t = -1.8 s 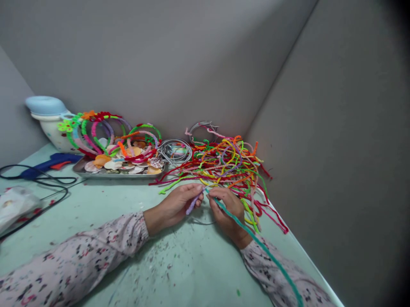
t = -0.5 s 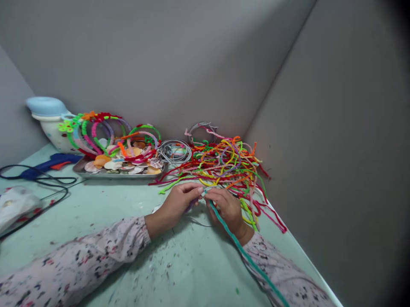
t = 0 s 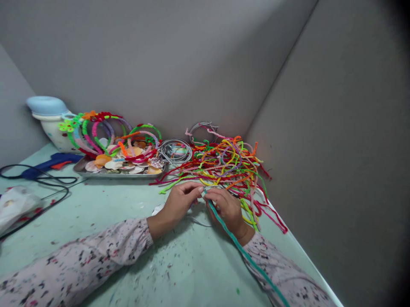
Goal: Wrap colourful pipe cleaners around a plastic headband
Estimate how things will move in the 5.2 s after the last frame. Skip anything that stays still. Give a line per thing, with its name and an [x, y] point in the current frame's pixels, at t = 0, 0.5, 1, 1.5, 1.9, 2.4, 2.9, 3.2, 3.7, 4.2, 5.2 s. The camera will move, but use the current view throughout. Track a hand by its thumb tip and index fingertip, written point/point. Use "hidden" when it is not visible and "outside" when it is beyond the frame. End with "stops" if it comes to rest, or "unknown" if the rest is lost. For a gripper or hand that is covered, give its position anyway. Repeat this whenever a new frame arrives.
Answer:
thin headband partly wrapped in lilac: [203, 193] [203, 192] [204, 193] [207, 192] [208, 192] [209, 194] stops
teal pipe cleaner: [246, 255] [243, 252] [242, 251] [247, 249] [241, 252] [242, 254] [242, 255] [243, 256] [241, 256] [240, 256] [221, 256]
left hand: [204, 188]/[206, 189] [204, 189]/[207, 190] [204, 189]/[206, 191] [205, 189]/[205, 193] [206, 186]/[201, 200] stops

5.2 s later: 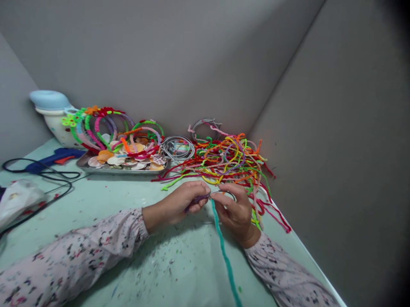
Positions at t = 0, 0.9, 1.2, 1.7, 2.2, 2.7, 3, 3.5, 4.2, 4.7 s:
teal pipe cleaner: [224, 253] [220, 253] [222, 253] [221, 254] [223, 253] [224, 254] [224, 254] [222, 254] [236, 251] [302, 202]

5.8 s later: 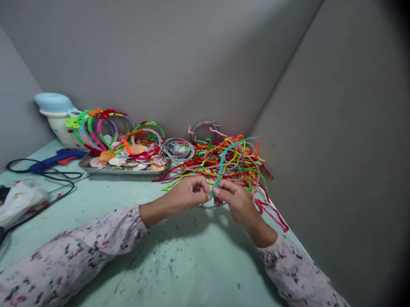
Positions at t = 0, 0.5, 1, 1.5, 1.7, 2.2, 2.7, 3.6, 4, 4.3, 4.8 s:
teal pipe cleaner: [225, 151] [218, 152] [217, 151] [217, 151] [216, 152] [214, 153] [216, 153] [219, 153] [216, 152] [218, 152] [221, 147]

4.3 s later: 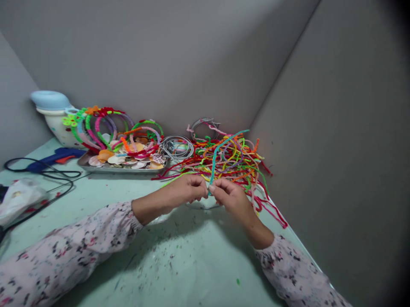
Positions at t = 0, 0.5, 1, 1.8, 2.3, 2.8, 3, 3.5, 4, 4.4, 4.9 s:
teal pipe cleaner: [217, 149] [220, 144] [215, 150] [213, 163] [213, 162] [212, 165] [212, 166] stops
left hand: [206, 195]/[205, 197] [207, 189]/[206, 193] [209, 188]/[207, 191] [211, 185]/[207, 190] [211, 186]/[208, 190] [210, 187]/[207, 191] [210, 187]/[207, 191] [209, 185]/[206, 191] [207, 186]/[206, 190] stops
right hand: [210, 186]/[212, 194] [213, 190]/[211, 187] [216, 188]/[211, 185] [217, 187]/[211, 184] [218, 186]/[212, 183] [216, 186]/[212, 184] [216, 187]/[212, 186] [216, 186]/[213, 185] [214, 187]/[212, 187] [213, 189]/[212, 192] [214, 188]/[212, 191]

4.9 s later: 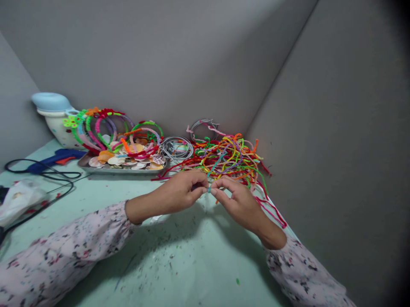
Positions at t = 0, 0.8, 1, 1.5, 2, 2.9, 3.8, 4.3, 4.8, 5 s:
thin headband partly wrapped in lilac: [209, 188] [209, 190] [209, 190] [209, 186] [211, 176] [203, 171] [208, 186] [209, 187] [207, 189] [207, 190]
teal pipe cleaner: [213, 169] [213, 169] [212, 169] [214, 172] [214, 192] [229, 203] [224, 228] [227, 231] [246, 242] [263, 233]
left hand: [205, 188]/[205, 194] [205, 188]/[207, 194] [205, 189]/[208, 195] [206, 187]/[208, 192] [205, 178]/[206, 180] [200, 174]/[200, 174] [207, 189]/[205, 191] [205, 191]/[204, 191] [204, 192]/[204, 192] [205, 194]/[205, 192]
right hand: [213, 190]/[211, 192] [213, 190]/[212, 195] [213, 191]/[213, 197] [215, 188]/[211, 195] [221, 181]/[217, 170] [231, 185]/[213, 178] [213, 192]/[208, 187] [212, 193]/[208, 188] stops

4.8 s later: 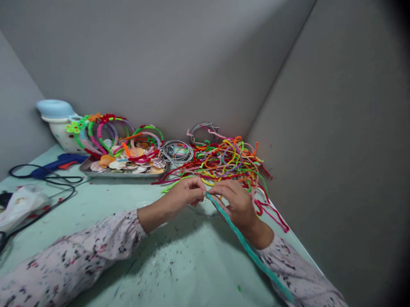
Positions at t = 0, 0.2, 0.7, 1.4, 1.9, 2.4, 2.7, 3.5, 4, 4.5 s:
thin headband partly wrapped in lilac: [208, 193] [207, 193] [209, 192] [196, 207] stops
teal pipe cleaner: [246, 246] [262, 237] [264, 179] [240, 232] [233, 239] [243, 206] [245, 191] [235, 176] [228, 166] [227, 170]
left hand: [204, 196]/[205, 196] [205, 198]/[205, 195] [206, 194]/[206, 194] [193, 208]/[196, 208] [195, 211]/[196, 207] [195, 210]/[194, 210] [195, 210]/[194, 210] [194, 209]/[193, 211] stops
right hand: [213, 195]/[208, 194] [212, 196]/[209, 195] [209, 194]/[209, 192] [201, 210]/[199, 208] [205, 212]/[200, 209] [205, 210]/[202, 215] [204, 209]/[201, 213] [203, 211]/[201, 213] stops

